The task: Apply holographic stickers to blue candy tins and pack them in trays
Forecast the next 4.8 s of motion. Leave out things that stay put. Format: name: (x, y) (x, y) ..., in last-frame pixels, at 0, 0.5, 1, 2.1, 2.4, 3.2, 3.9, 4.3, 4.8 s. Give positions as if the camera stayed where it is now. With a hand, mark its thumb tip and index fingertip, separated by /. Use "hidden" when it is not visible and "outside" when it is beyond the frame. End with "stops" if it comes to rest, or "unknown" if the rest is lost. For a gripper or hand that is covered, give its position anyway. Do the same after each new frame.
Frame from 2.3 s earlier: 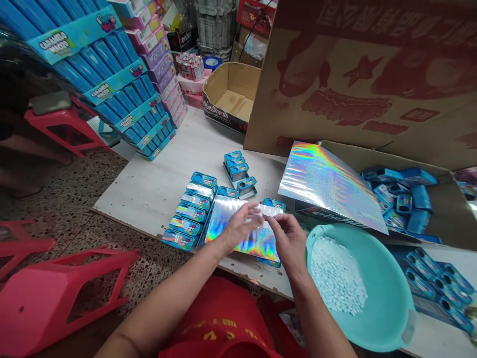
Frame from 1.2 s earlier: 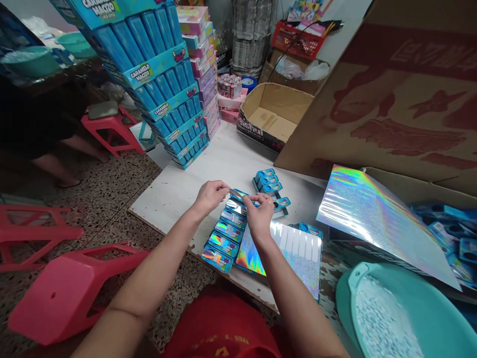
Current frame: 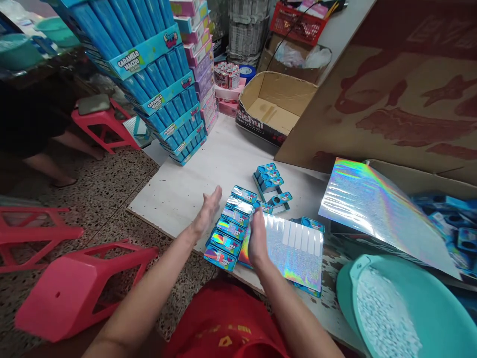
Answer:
tray of blue candy tins: (231, 230) (191, 212) (187, 202) stops
small holographic sticker: hidden hidden hidden hidden (300, 241) (212, 243) stops
left hand: (212, 192)/(227, 186) (178, 191)/(195, 190) (195, 189)/(191, 179) (283, 216)/(279, 220) (296, 228)/(294, 216) (208, 239)/(207, 239) (207, 236)/(209, 237) (208, 236)/(210, 235) (208, 250)/(209, 236)
right hand: (256, 205)/(258, 197) (197, 209)/(214, 200) (247, 214)/(246, 202) (295, 235)/(292, 233) (314, 246)/(312, 248) (219, 249)/(217, 247) (220, 247)/(217, 246) (223, 246)/(223, 243) (218, 261)/(218, 246)

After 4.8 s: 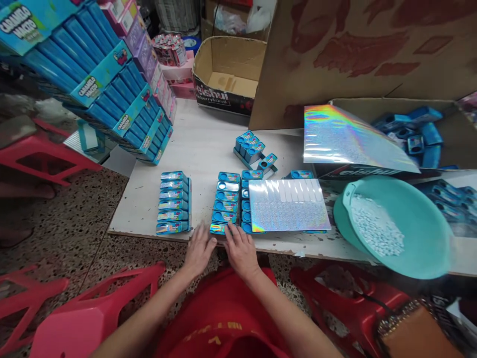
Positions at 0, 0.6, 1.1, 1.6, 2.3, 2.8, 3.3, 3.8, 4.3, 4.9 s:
small holographic sticker: hidden hidden (269, 183) (285, 198) (218, 218) (218, 217) hidden hidden hidden hidden
small holographic sticker: hidden hidden hidden hidden hidden hidden hidden hidden (265, 189) (254, 207)
left hand: (214, 237)/(210, 225) (272, 185)/(268, 180) (272, 184)/(269, 180) (271, 183)/(270, 178) (212, 215)/(214, 211) (211, 215)/(215, 212) (263, 188)/(257, 176) (265, 189)/(259, 181) (264, 189)/(259, 181) (253, 208)/(249, 212)
right hand: (228, 243)/(223, 229) (275, 186)/(271, 180) (274, 188)/(275, 180) (296, 188)/(297, 191) (229, 216)/(228, 221) (226, 220)/(223, 214) (273, 189)/(270, 180) (272, 190)/(270, 185) (273, 194)/(273, 192) (260, 205)/(259, 208)

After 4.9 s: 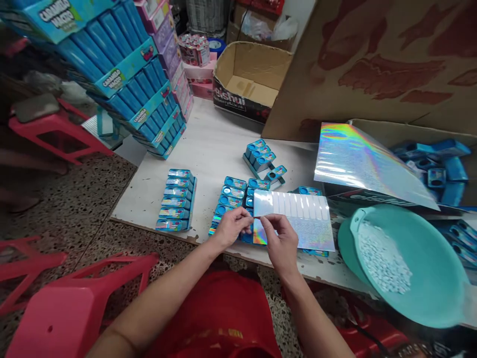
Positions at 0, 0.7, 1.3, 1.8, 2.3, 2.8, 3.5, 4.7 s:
small holographic sticker: (256, 218) (222, 212) hidden hidden hidden hidden hidden hidden
small holographic sticker: hidden hidden hidden (264, 195) (273, 205) (225, 206) (223, 201) hidden
left hand: (254, 219)/(250, 221) (211, 208)/(213, 203) (252, 197)/(250, 185) (263, 198)/(261, 191) (272, 202)/(271, 192) (221, 206)/(220, 205) (217, 198)/(217, 197) (260, 196)/(257, 189)
right hand: (262, 218)/(261, 220) (234, 211)/(233, 205) (263, 206)/(263, 196) (270, 200)/(269, 197) (283, 205)/(283, 208) (232, 204)/(232, 208) (232, 201)/(232, 205) (264, 195)/(265, 189)

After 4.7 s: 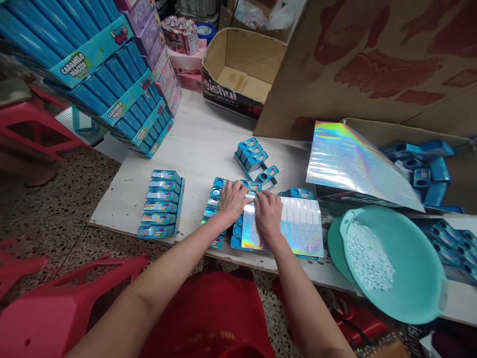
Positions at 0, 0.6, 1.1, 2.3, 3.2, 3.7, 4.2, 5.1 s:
small holographic sticker: hidden (250, 202) (255, 208) (216, 201) hidden hidden hidden hidden
left hand: (250, 200)/(248, 193) (250, 200)/(248, 193) (253, 211)/(254, 208) unknown
right hand: (255, 199)/(256, 192) (258, 204)/(256, 204) (260, 208)/(260, 210) (217, 203)/(218, 195) (251, 195)/(251, 190) (252, 195)/(254, 189) (251, 199)/(260, 192) (264, 197)/(262, 200)

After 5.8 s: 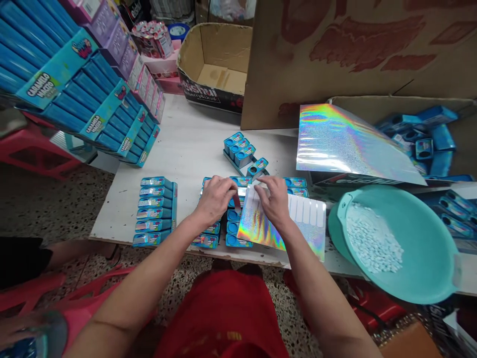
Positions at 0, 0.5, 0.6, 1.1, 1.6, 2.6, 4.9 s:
tray of blue candy tins: (209, 213) (209, 213) (209, 213) (209, 213) (209, 213) (209, 217) (125, 211)
small holographic sticker: (243, 191) (233, 195) (232, 200) (212, 195) (207, 183) (216, 186) hidden
left hand: (234, 189)/(236, 192) (232, 198)/(226, 189) (232, 203)/(228, 202) (206, 196)/(207, 199) (198, 182)/(204, 178) (212, 179)/(215, 183) (245, 211)/(240, 209)
right hand: (254, 187)/(254, 181) (237, 195)/(240, 196) (235, 196)/(237, 196) (214, 193)/(219, 197) (215, 182)/(214, 185) (208, 255)/(216, 248) (313, 230)/(320, 222)

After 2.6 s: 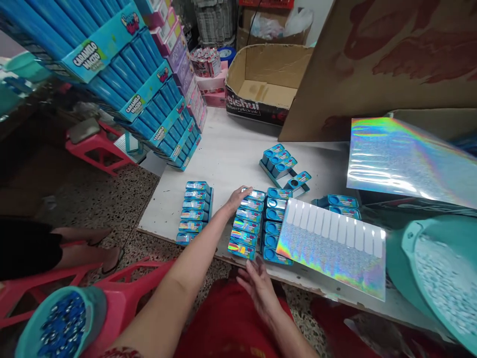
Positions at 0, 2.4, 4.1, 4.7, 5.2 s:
holographic sticker sheet: (332, 247) (331, 241) (367, 260) (348, 263) (355, 276)
tray of blue candy tins: (247, 225) (178, 211) stops
left hand: (253, 188)/(254, 192) (289, 224)/(282, 222) (304, 245)/(303, 251) (321, 259)/(300, 261) (329, 270)/(307, 256)
right hand: (248, 265)/(251, 259) (373, 259)/(379, 250) unknown

